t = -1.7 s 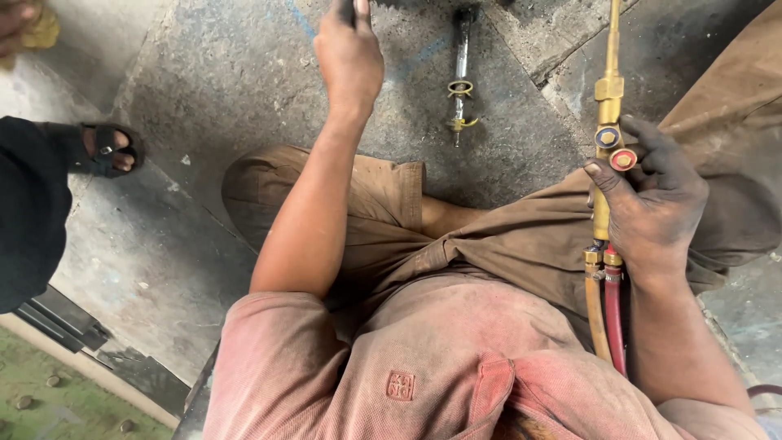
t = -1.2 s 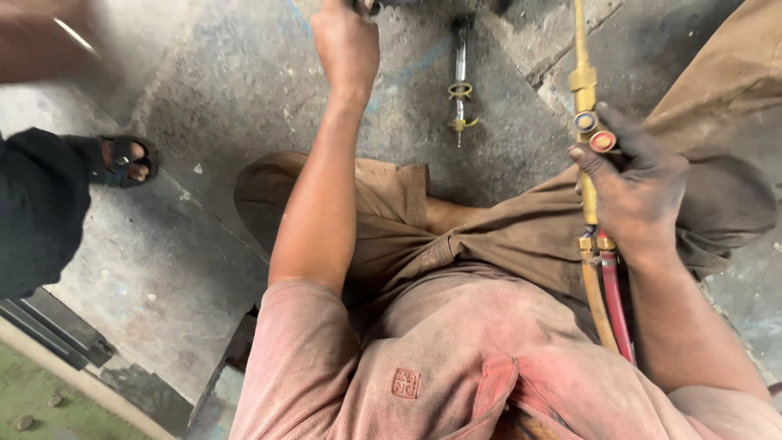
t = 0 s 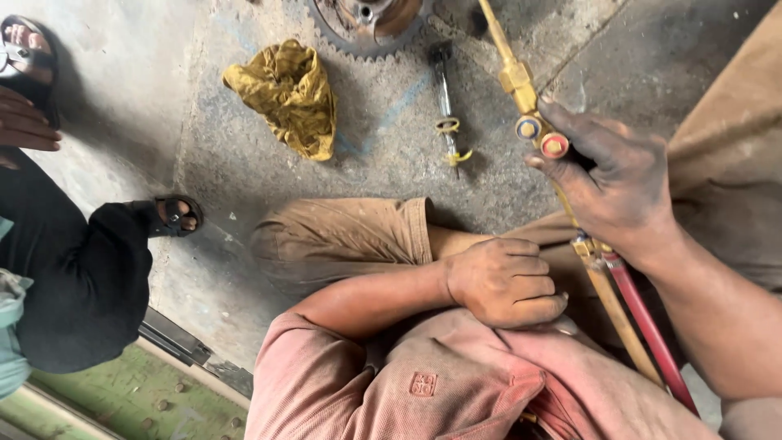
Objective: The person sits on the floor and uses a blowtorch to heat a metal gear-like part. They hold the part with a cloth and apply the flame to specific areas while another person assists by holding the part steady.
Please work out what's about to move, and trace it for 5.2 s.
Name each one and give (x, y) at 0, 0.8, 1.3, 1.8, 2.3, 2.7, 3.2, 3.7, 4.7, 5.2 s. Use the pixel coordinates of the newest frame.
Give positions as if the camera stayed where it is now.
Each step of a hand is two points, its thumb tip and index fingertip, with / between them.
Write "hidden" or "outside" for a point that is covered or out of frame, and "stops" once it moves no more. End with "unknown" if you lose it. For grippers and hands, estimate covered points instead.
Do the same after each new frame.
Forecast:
left hand: (553, 313)/(561, 295) (514, 155)/(532, 112) (514, 157)/(528, 119) stops
right hand: (537, 156)/(545, 106) (534, 159)/(539, 115) (533, 163)/(538, 119) (534, 160)/(537, 119) (533, 162)/(536, 122) (532, 161)/(536, 118) (530, 165)/(535, 122) (531, 164)/(538, 121) (531, 168)/(537, 122) (527, 170)/(533, 122)

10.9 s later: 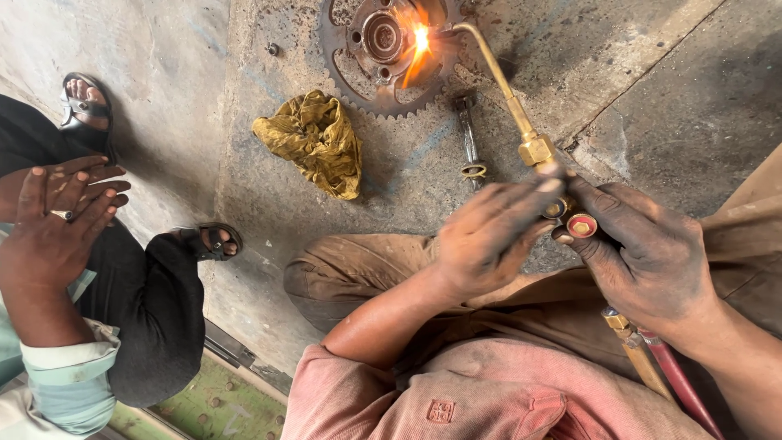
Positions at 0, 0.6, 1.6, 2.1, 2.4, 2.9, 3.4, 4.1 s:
brass gas blowtorch: (544, 166) (550, 167) (546, 177) (545, 177) stops
yellow rag: (313, 141) (350, 147) (339, 82) (337, 80) (331, 83) stops
left hand: (544, 225)/(541, 187) (317, 138)/(305, 115) (327, 89)/(322, 73) (325, 90)/(326, 71) (316, 93)/(317, 72) stops
right hand: (564, 232)/(569, 179) (570, 226)/(571, 175) (568, 239)/(570, 183) (571, 243)/(570, 185) (569, 244)/(566, 189) (569, 243)/(566, 190) (573, 245)/(565, 192) (565, 248)/(566, 190)

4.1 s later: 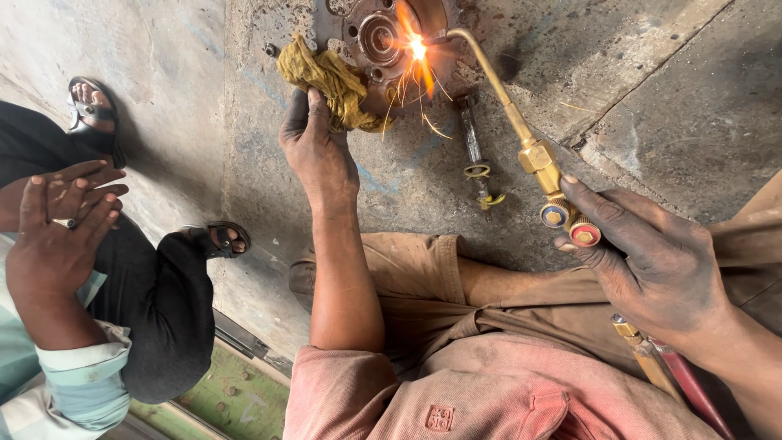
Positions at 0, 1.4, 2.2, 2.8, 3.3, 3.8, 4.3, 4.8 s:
yellow rag: (328, 83) (322, 86) (323, 88) (311, 98) (306, 103) (307, 103) stops
left hand: (310, 93)/(316, 71) (299, 97)/(302, 75) (299, 98)/(302, 74) (286, 104)/(293, 85) (278, 104)/(280, 87) (278, 105)/(280, 88) stops

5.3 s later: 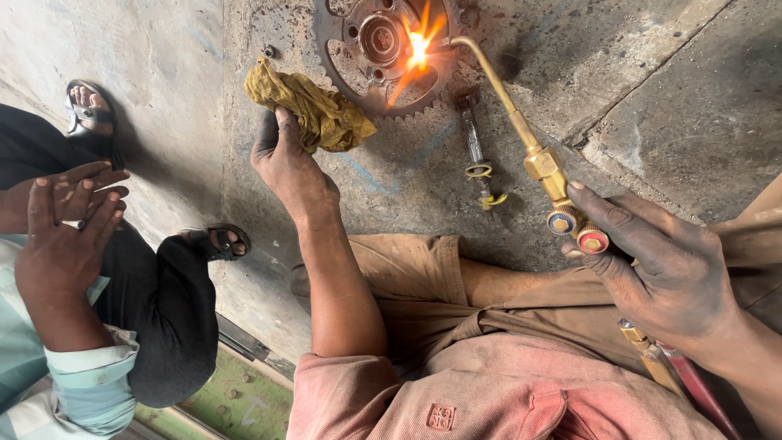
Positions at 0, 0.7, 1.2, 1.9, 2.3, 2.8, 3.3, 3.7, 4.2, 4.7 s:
brass gas blowtorch: (551, 182) (548, 177) (574, 171) (644, 219) (622, 211) (680, 156) (666, 144) stops
yellow rag: (309, 106) (310, 107) (304, 107) (300, 122) (326, 101) (371, 43) (407, 43) (409, 39) (410, 36) (408, 32)
metal sprocket with hub: (382, 44) (382, 44) (382, 44) (382, 44) (382, 44) (368, 33) (403, 20) (401, 12) (402, 8) (394, 6)
left hand: (280, 109)/(282, 90) (280, 111)/(282, 92) (276, 110)/(273, 92) (272, 117)/(265, 110) (299, 99)/(294, 96) (331, 9)/(324, 8) outside outside outside outside/(373, 0)
right hand: (576, 248)/(577, 189) (574, 243)/(571, 182) (581, 239)/(619, 167) (638, 264)/(676, 251) (612, 249)/(657, 237) (652, 201)/(720, 187) (634, 201)/(700, 151) (643, 195)/(702, 145) (637, 195)/(697, 146) (639, 194)/(695, 147)

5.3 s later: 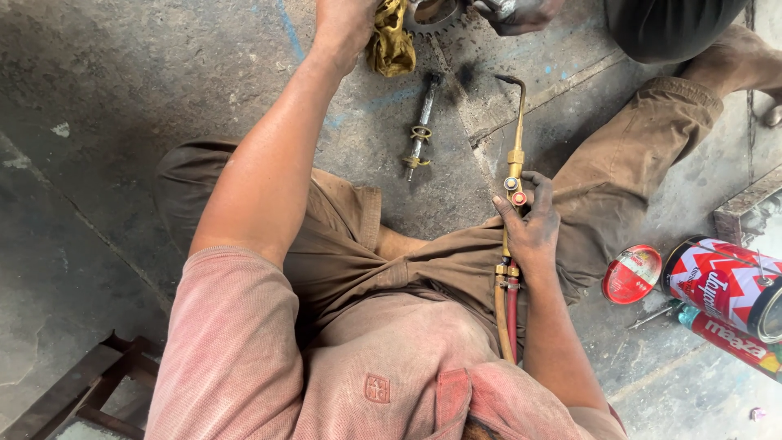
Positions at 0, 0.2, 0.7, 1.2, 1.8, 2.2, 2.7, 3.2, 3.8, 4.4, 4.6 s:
left hand: outside outside outside outside outside outside/(369, 4) outside/(367, 1) outside/(361, 1) outside/(364, 2) outside outside

